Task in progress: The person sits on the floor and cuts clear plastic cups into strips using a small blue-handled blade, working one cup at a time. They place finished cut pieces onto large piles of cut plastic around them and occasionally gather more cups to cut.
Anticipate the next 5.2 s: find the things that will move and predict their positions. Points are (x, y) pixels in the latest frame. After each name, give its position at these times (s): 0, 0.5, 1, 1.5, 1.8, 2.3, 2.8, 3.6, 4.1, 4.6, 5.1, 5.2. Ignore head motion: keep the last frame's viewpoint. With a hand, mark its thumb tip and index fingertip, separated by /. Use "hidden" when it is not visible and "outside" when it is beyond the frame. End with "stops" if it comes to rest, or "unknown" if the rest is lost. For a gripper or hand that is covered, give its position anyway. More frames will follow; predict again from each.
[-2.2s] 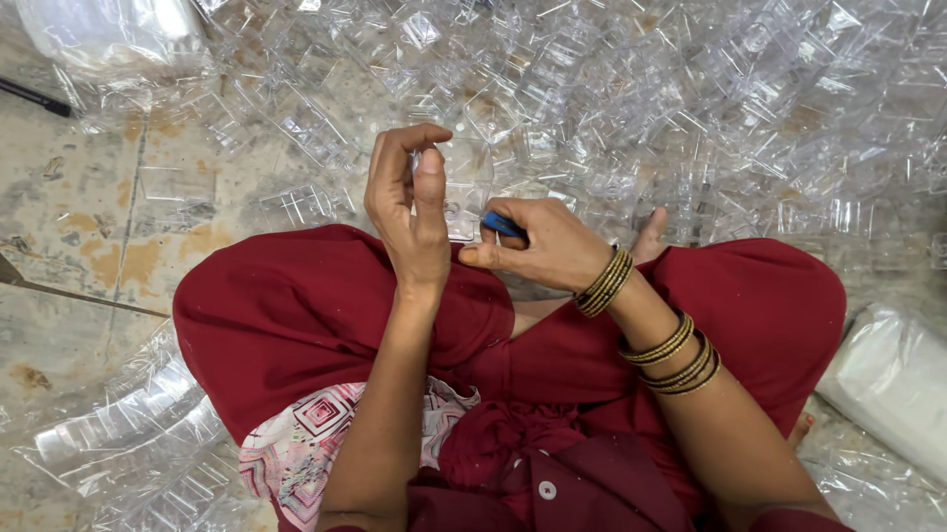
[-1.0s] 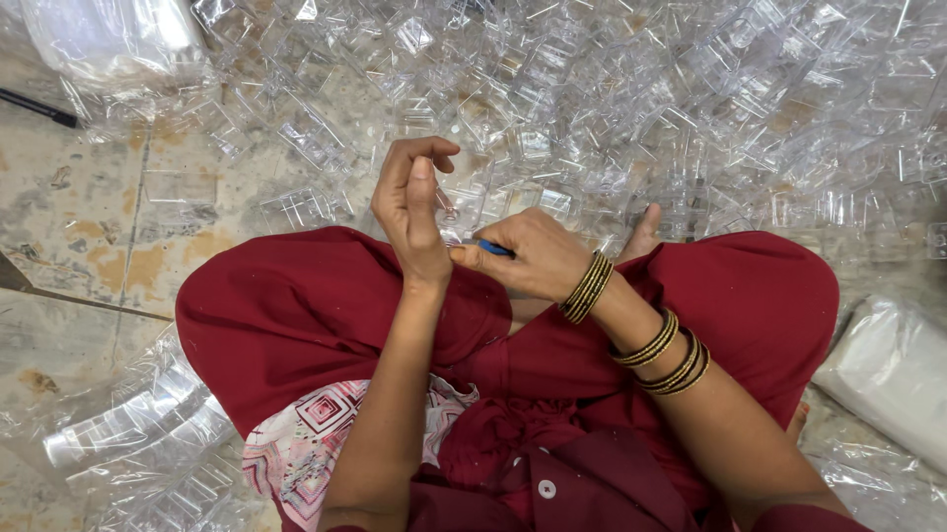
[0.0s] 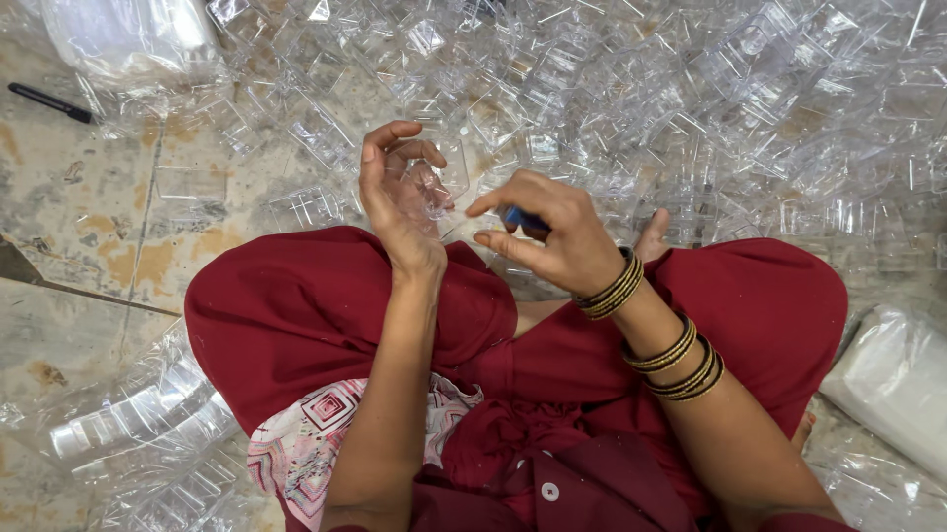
clear square plastic cup: (440, 183) (433, 194) (440, 201) (451, 207) (444, 201) (441, 197) (446, 193) (443, 188) (439, 192) (481, 191) (477, 208) (482, 210)
blue-handled cutter knife: (521, 219) (505, 226) (490, 230) (517, 214) (525, 204) (511, 205) (532, 194) (507, 244) (521, 247) (555, 185) (548, 190) (535, 202)
left hand: (368, 150)/(410, 128) (369, 148)/(416, 131) (390, 141)/(445, 143) (403, 144)/(462, 152) (389, 142)/(453, 146) (386, 146)/(443, 143) (393, 149)/(452, 147) (381, 145)/(438, 141) (388, 148)/(439, 142) (444, 146)/(485, 130) (432, 148)/(495, 167) (433, 150)/(496, 172)
right hand: (483, 246)/(479, 215) (495, 242)/(461, 208) (502, 242)/(477, 218) (498, 239)/(480, 210) (495, 225)/(478, 200) (491, 226)/(478, 193) (500, 214)/(482, 186) (493, 251)/(469, 217) (489, 240)/(484, 219) (513, 201)/(525, 192) (501, 257)/(504, 140) (499, 262)/(496, 150)

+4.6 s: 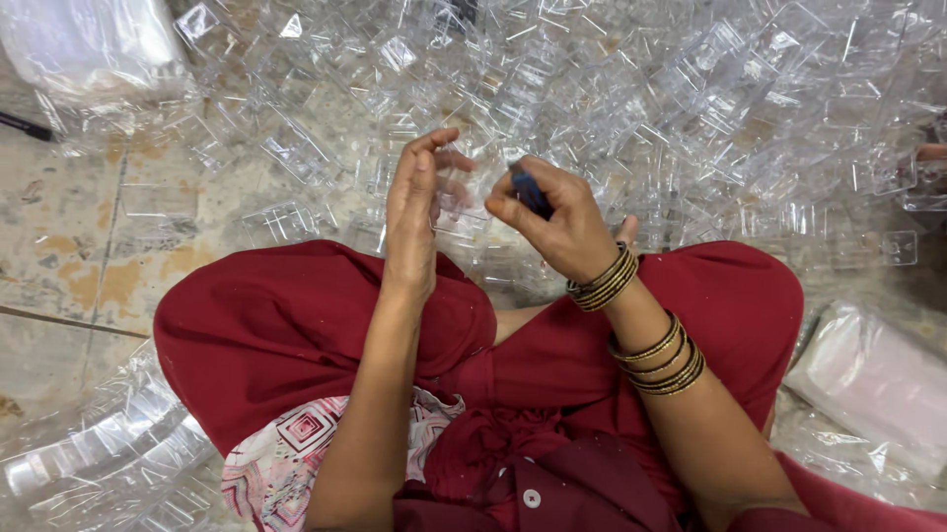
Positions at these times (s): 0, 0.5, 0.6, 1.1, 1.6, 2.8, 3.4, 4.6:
clear square plastic cup: (456, 199) (453, 216) (458, 218) (458, 211) (435, 213) (481, 240) (483, 212) (468, 224)
blue-handled cutter knife: (528, 192) (521, 196) (509, 208) (507, 206) (484, 211) (556, 224) (557, 201) (515, 214)
left hand: (418, 155)/(458, 140) (406, 158)/(470, 176) (407, 160)/(470, 181) (413, 161)/(446, 151) (400, 163)/(421, 159) (452, 207)/(461, 176) (429, 172)/(499, 157) (419, 193)/(459, 177)
right hand: (488, 209)/(499, 199) (477, 263)/(476, 148) (475, 268)/(469, 158) (475, 260)/(478, 153) (463, 258)/(465, 166) (512, 268)/(533, 197) (518, 204)/(518, 188) (477, 257)/(521, 229)

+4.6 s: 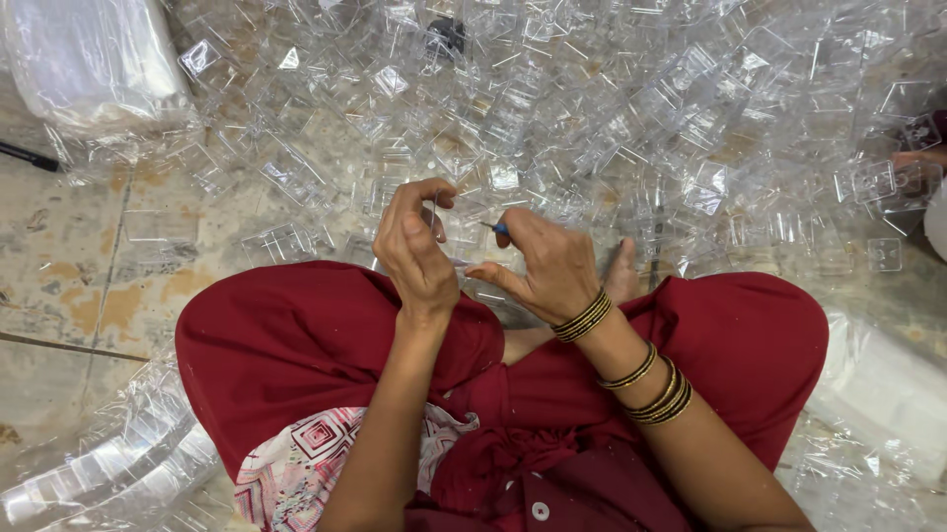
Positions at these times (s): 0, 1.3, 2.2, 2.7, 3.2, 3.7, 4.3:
clear square plastic cup: (456, 239) (456, 263) (448, 257) (471, 236) (461, 262) stops
blue-handled cutter knife: (503, 229) (513, 234) (505, 278) (542, 225) (523, 231) (536, 267) (538, 257)
left hand: (408, 210)/(447, 195) (409, 179)/(473, 240) (393, 180)/(464, 209) (434, 182)/(484, 202) (417, 178)/(480, 236) (411, 179)/(478, 238) (436, 185)/(472, 234)
right hand: (467, 272)/(509, 243) (487, 309)/(524, 247) (477, 296)/(518, 276) (508, 228)/(517, 228) (496, 303)/(521, 239) (483, 301)/(525, 276) (483, 297)/(516, 266)

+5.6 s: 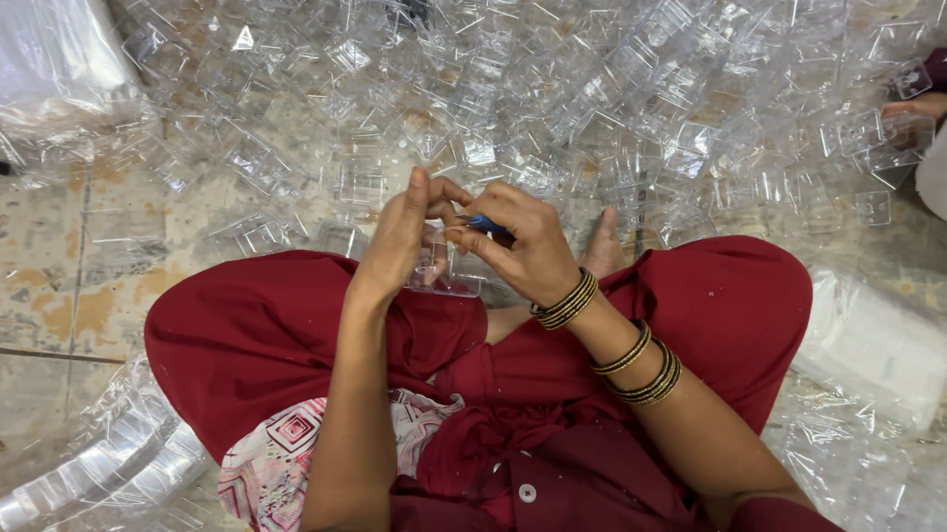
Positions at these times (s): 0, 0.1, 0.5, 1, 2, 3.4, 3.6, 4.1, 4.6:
clear square plastic cup: (447, 260) (448, 249) (431, 232) (430, 241) (454, 246) (435, 236) stops
blue-handled cutter knife: (491, 226) (500, 217) (505, 191) (487, 220) (510, 212) (489, 221) (484, 218) (481, 221) (479, 259)
left hand: (403, 170)/(463, 210) (407, 172)/(466, 199) (386, 163)/(453, 199) (392, 162)/(453, 214) (436, 165)/(481, 185) (385, 184)/(437, 173) (387, 205)/(418, 169) (418, 212)/(423, 171) (415, 223)/(420, 178)
right hand: (455, 231)/(463, 209) (463, 217)/(475, 208) (468, 247)/(489, 192) (466, 283)/(499, 228) (476, 216)/(489, 202) (460, 276)/(507, 238) (451, 280)/(497, 238) (450, 277)/(494, 236) (450, 272)/(480, 270)

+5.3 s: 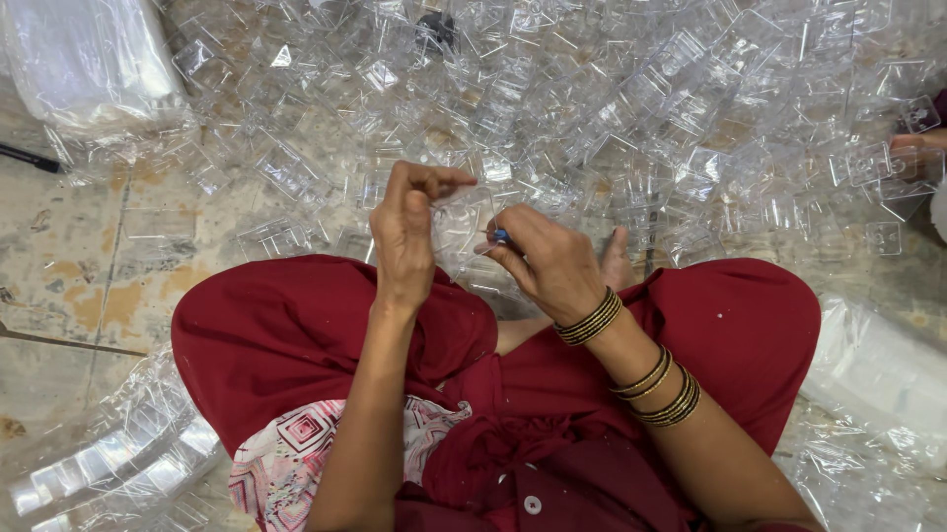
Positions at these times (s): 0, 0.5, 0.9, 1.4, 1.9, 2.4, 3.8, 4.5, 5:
clear square plastic cup: (454, 229) (449, 238) (449, 226) (442, 235) (448, 245) (451, 223) (434, 247) (423, 230) (463, 242)
blue-handled cutter knife: (502, 236) (494, 232) (511, 258) (535, 251) (523, 247) (536, 251) (468, 277) (513, 303) (518, 220)
left hand: (415, 193)/(444, 190) (441, 254)/(423, 210) (429, 197)/(417, 177) (419, 186)/(458, 192) (396, 217)/(439, 198) (411, 179)/(431, 164) (389, 232)/(383, 203) (380, 208)/(376, 182) (447, 180)/(468, 185)
right hand: (478, 252)/(496, 231) (457, 279)/(500, 240) (466, 259)/(498, 260) (472, 263)/(505, 252) (452, 295)/(502, 252) (473, 260)/(504, 254) (452, 288)/(472, 283) (477, 273)/(493, 288) (490, 227)/(502, 218)

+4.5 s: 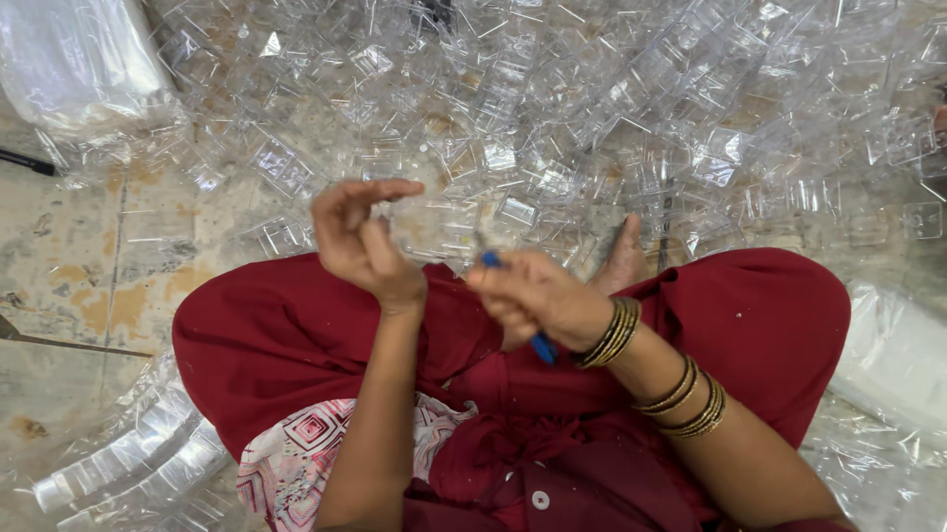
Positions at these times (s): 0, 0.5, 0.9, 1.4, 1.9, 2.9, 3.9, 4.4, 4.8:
clear square plastic cup: (422, 232) (465, 240) (468, 232) (464, 237) (464, 232) (481, 243) (431, 377) (383, 467) (458, 449)
blue-handled cutter knife: (518, 306) (522, 218) (536, 199) (540, 213) (546, 194) (530, 335) stops
clear plastic bag of stacked cups: (109, 454) (109, 454) (109, 454) (109, 454) (109, 454) (109, 454) (132, 479) (192, 490) (281, 507)
left hand: (376, 210)/(370, 184) (446, 175)/(469, 179) (450, 177)/(481, 199) (457, 191)/(480, 202) (450, 191)/(469, 186) (447, 222)/(440, 191) (210, 371)/(172, 348) unknown
right hand: (480, 275)/(497, 289) (493, 225)/(505, 215) (498, 219)/(510, 197) (492, 221)/(516, 209) (518, 199)/(533, 201) (475, 292)/(482, 207) (439, 421)/(415, 354) (391, 517)/(382, 439) (460, 507)/(439, 424)

